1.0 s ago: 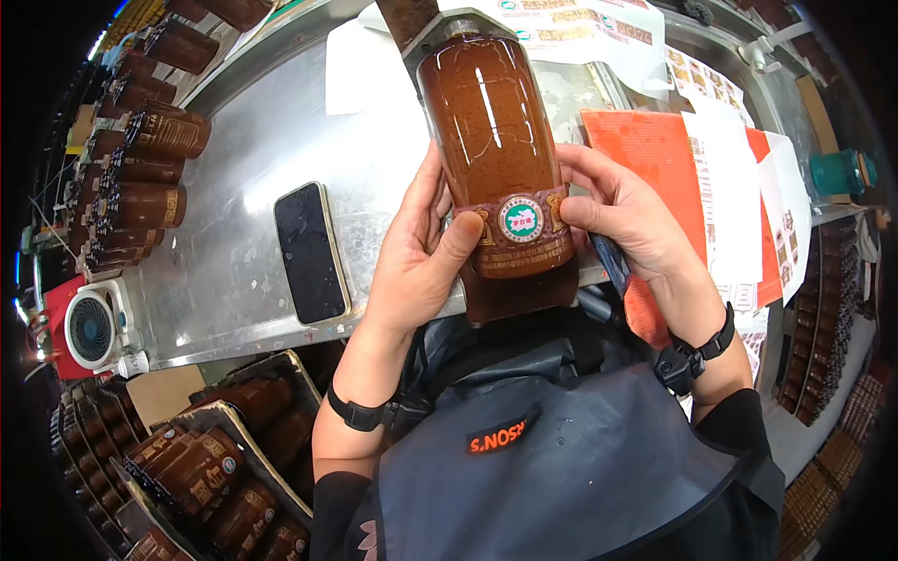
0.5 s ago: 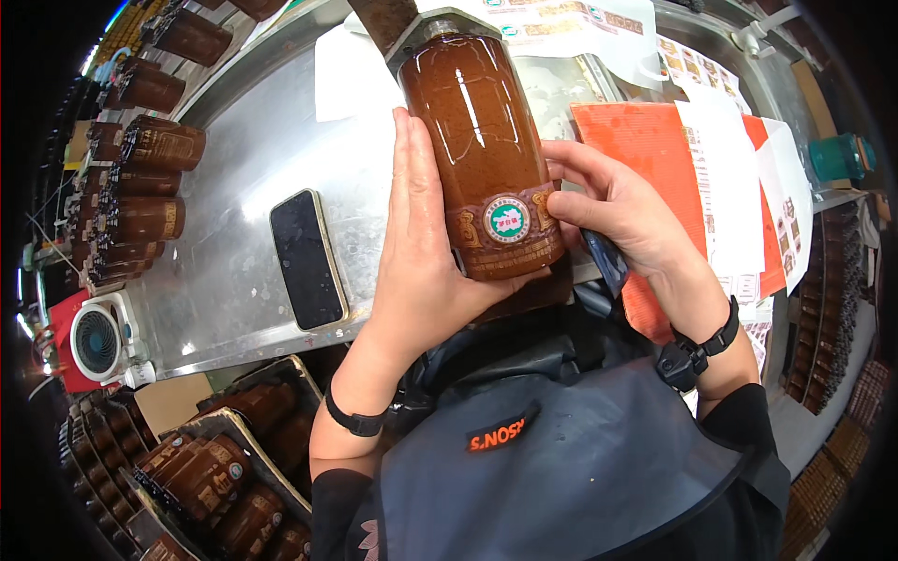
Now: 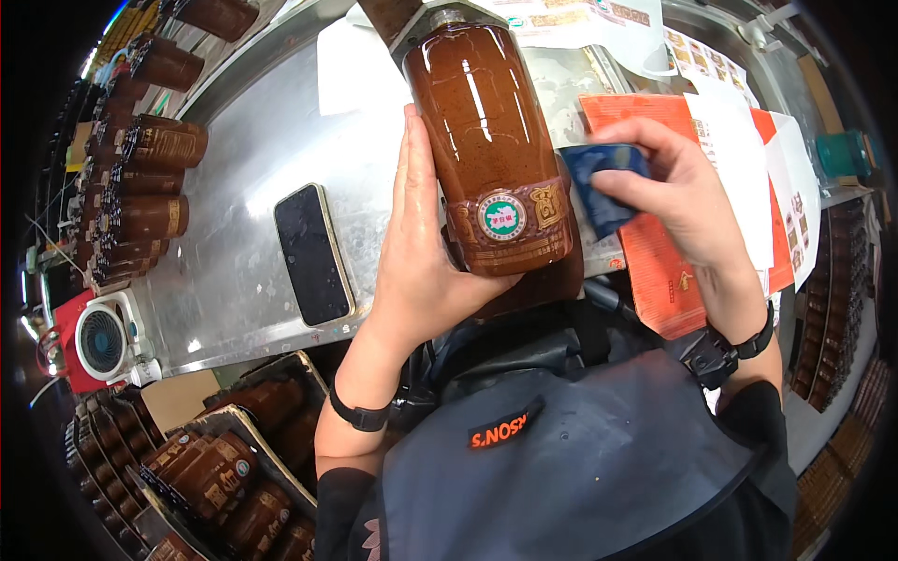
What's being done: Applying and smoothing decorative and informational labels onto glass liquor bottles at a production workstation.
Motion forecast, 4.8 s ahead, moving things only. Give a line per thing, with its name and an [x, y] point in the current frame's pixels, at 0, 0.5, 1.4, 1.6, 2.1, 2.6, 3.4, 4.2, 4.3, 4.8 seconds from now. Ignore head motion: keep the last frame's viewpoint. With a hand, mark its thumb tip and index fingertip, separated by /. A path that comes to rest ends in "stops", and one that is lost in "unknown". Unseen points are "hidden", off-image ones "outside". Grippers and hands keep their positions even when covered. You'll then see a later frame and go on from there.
blue plastic squeegee: [605, 185] [606, 285] [623, 253] [622, 236] [604, 257] [607, 157] [574, 190] [568, 254] [542, 250] [615, 64]
left hand: [519, 253]/[413, 114] [518, 254]/[415, 126] [515, 243]/[414, 128] [516, 221]/[420, 123] [499, 212]/[431, 121] [488, 214]/[439, 134] [478, 215]/[439, 140] [501, 261]/[417, 121] [507, 250]/[422, 115] [531, 257]/[445, 124]
right hand: [596, 182]/[584, 143] [557, 207]/[580, 222] [559, 194]/[589, 203] [561, 162]/[591, 190] [542, 195]/[571, 208] [610, 134]/[594, 128] [573, 198]/[575, 174] [601, 259]/[560, 237] [580, 279]/[553, 270] [611, 80]/[586, 42]

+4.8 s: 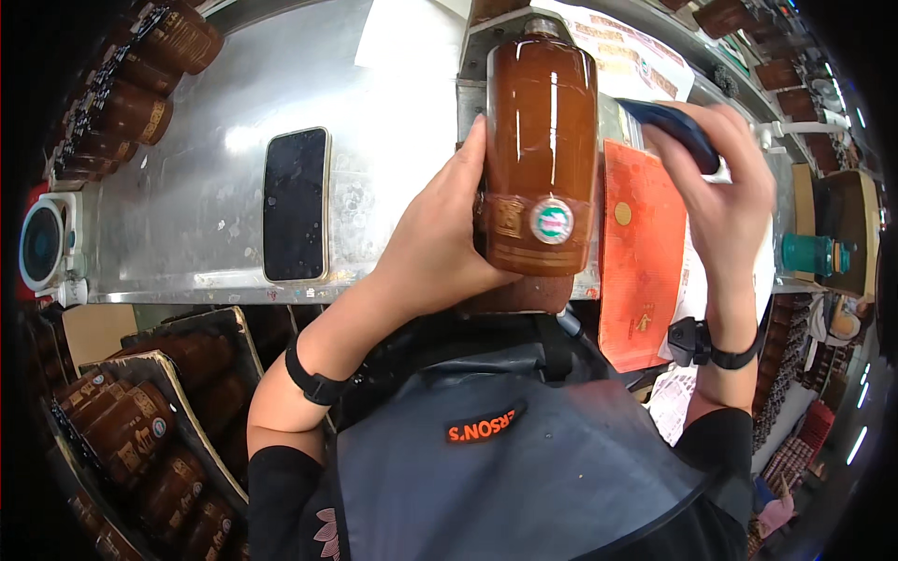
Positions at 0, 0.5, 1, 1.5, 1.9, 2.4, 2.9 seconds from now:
blue plastic squeegee: [672, 130] [692, 233] [684, 234] [683, 232] [660, 235] [565, 296] [637, 227]
left hand: [529, 266]/[493, 118] [550, 281]/[510, 102] [576, 225]/[544, 84] [533, 208]/[482, 104] [540, 215]/[482, 99] [561, 277]/[498, 98] [568, 283]/[503, 97]
right hand: [660, 140]/[660, 105] [673, 251]/[688, 215] [677, 233]/[681, 210] [681, 225]/[685, 204] [651, 243]/[660, 215] [591, 328]/[561, 292] [607, 224]/[608, 203]

